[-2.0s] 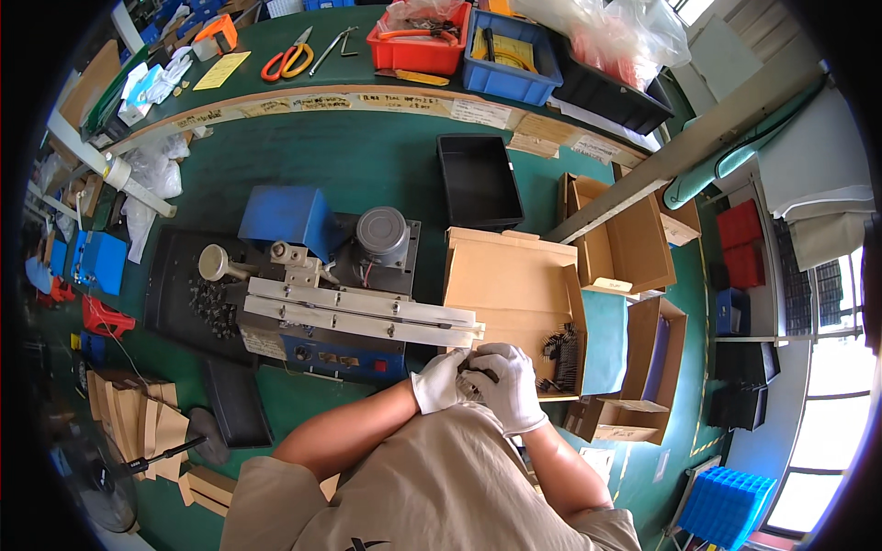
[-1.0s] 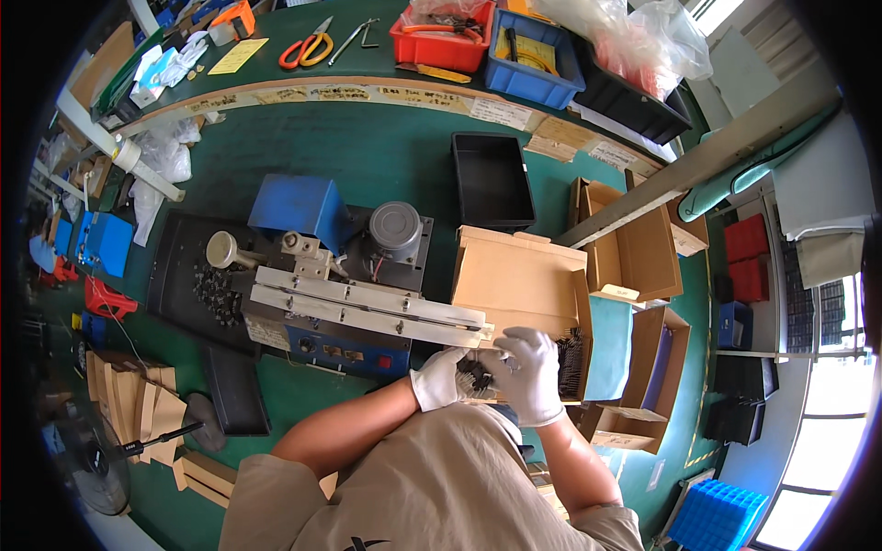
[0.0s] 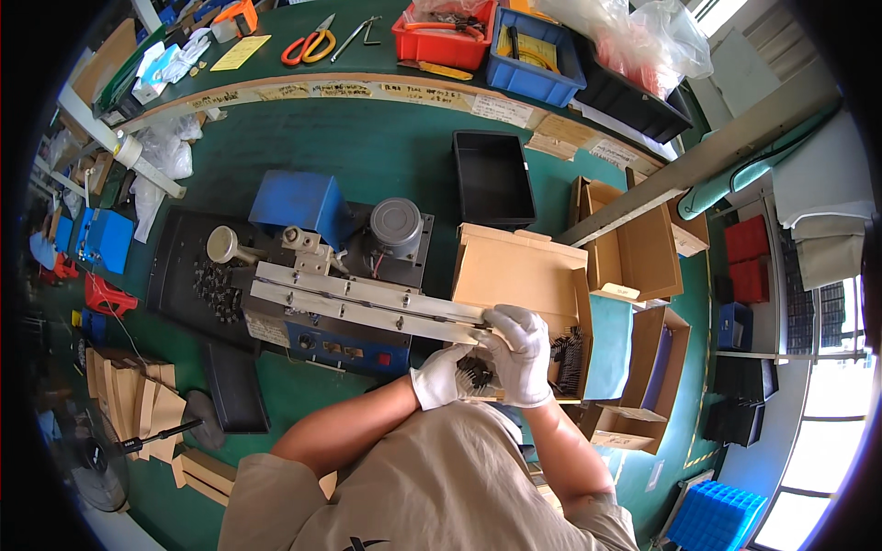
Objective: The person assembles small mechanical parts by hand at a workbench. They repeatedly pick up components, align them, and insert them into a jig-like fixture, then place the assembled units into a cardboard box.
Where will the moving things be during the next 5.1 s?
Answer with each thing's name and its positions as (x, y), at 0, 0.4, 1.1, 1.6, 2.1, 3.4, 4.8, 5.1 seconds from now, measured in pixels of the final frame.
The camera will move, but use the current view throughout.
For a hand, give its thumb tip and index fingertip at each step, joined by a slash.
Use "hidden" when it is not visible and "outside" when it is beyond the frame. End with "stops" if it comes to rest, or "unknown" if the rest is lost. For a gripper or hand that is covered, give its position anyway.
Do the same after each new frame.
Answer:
right hand: (491, 335)/(494, 321) (492, 386)/(498, 364) (509, 332)/(509, 326) (492, 364)/(501, 343) (517, 352)/(518, 346) (501, 370)/(503, 358) (488, 369)/(494, 352) (514, 339)/(513, 334)

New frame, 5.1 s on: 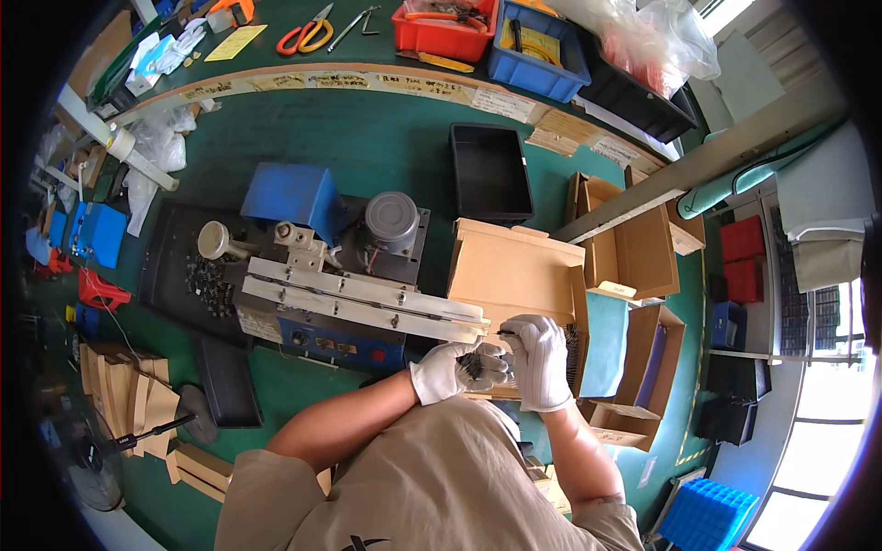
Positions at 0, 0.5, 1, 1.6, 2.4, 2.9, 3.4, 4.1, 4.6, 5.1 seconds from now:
small black leaded component: hidden hidden hidden hidden hidden hidden hidden (504, 329) (475, 324) hidden
left hand: (477, 337)/(498, 352) (470, 339)/(492, 346) (469, 337)/(494, 346) (466, 340)/(487, 348) stops
right hand: (510, 337)/(510, 332) (487, 338)/(497, 317) (487, 379)/(492, 365) (502, 327)/(501, 319) (482, 378)/(490, 363) (508, 331)/(509, 323) (488, 348)/(501, 330) (515, 334)/(516, 327) (494, 332)/(493, 317) (476, 375)/(484, 361)

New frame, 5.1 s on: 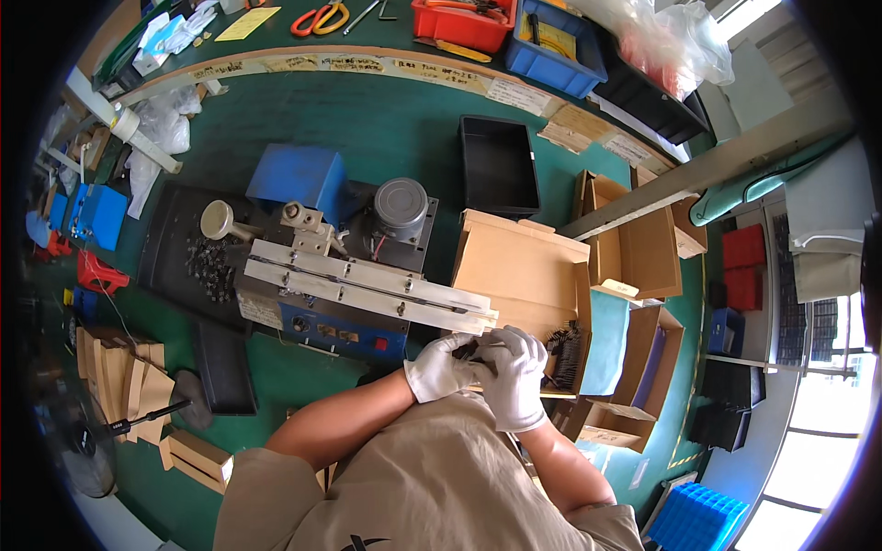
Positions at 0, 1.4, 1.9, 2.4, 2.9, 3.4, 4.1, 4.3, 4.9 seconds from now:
small black leaded component: hidden hidden hidden hidden hidden hidden hidden (513, 320) (485, 316)
left hand: (466, 332)/(488, 337) (472, 335)/(493, 342) (473, 332)/(500, 338) (467, 333)/(490, 338) (473, 333)/(499, 343) (470, 330)/(495, 335) (481, 335)/(504, 346) (474, 324)/(505, 341) (469, 329)/(496, 337)
right hand: (479, 367)/(489, 353) (476, 362)/(485, 343) (517, 328)/(518, 321) (499, 333)/(503, 323) (505, 356)/(502, 343) (487, 325)/(493, 310) (492, 359)/(497, 345) (520, 328)/(520, 317) (500, 329)/(503, 307)

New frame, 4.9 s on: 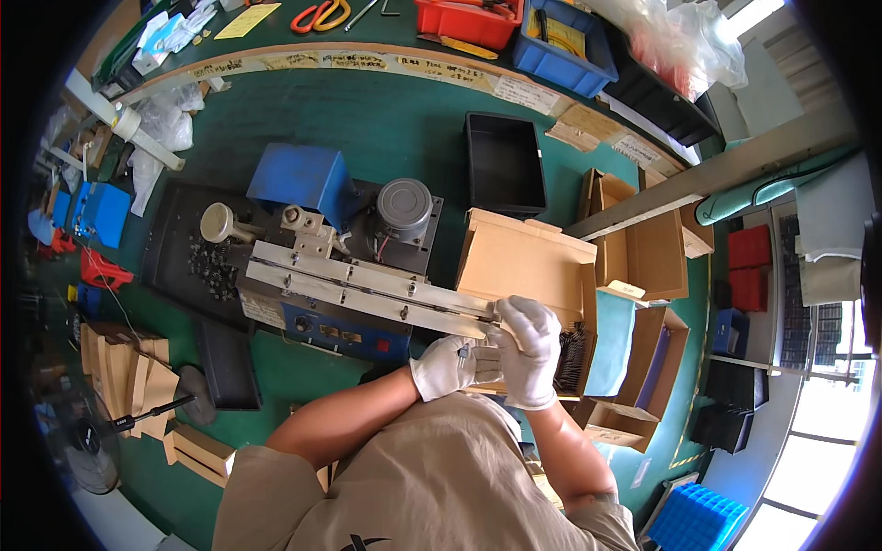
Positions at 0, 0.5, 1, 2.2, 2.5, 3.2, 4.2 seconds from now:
bunch of small black components: hidden hidden hidden (517, 361) (525, 369) (505, 353) (500, 351)
left hand: (473, 330)/(500, 339) (483, 338)/(497, 348) (483, 332)/(502, 343) (502, 371)/(512, 345) (509, 376)/(529, 343) (483, 359)/(498, 332) (502, 324)/(517, 336)
right hand: (504, 332)/(507, 311) (480, 368)/(484, 350) (505, 326)/(501, 315) (529, 364)/(540, 346) (547, 359)/(549, 328) (499, 378)/(531, 327) (506, 358)/(517, 337)

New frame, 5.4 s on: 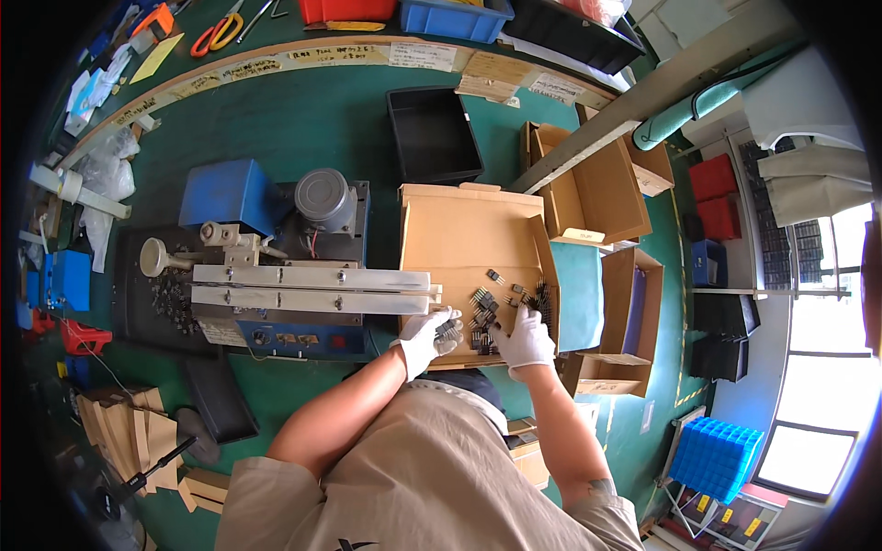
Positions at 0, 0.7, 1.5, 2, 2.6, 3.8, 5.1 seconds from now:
bunch of small black components: (448, 331) (443, 337) (441, 328) (465, 316) (461, 336) (436, 342) (439, 335)
left hand: (448, 308)/(456, 315) (443, 314)/(451, 317) (446, 310)/(452, 310) (453, 291)/(472, 299) (457, 306)/(474, 315) (440, 311)/(464, 317) (436, 302)/(462, 315)
right hand: (496, 328)/(520, 314) (457, 341)/(475, 282) (484, 316)/(484, 307) (474, 314)/(477, 292) (477, 309)/(478, 302) (452, 331)/(459, 310) (459, 296)/(460, 271)

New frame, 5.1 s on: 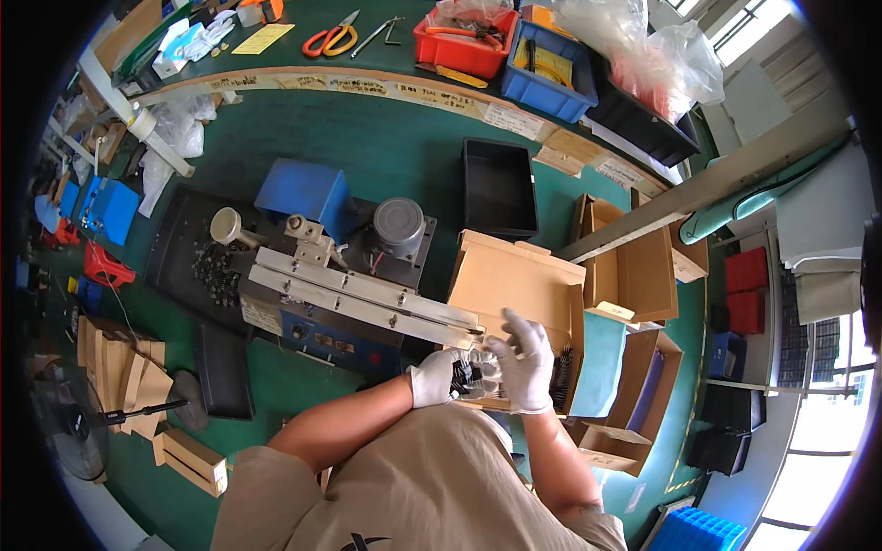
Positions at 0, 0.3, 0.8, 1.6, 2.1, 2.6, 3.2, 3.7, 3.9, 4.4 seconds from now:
left hand: (470, 343)/(491, 360) (471, 349)/(490, 360) (475, 351)/(491, 368) (472, 349)/(490, 368) (471, 350)/(489, 361) (471, 350)/(492, 366) (469, 349)/(489, 367) (465, 345)/(487, 368) (464, 341)/(489, 364) (475, 363)/(486, 368)
right hand: (496, 341)/(503, 319) (486, 382)/(486, 367) (505, 354)/(507, 344) (478, 339)/(484, 324) (482, 380)/(487, 368) (513, 345)/(506, 330) (490, 337)/(491, 316) (468, 377)/(468, 363) stops

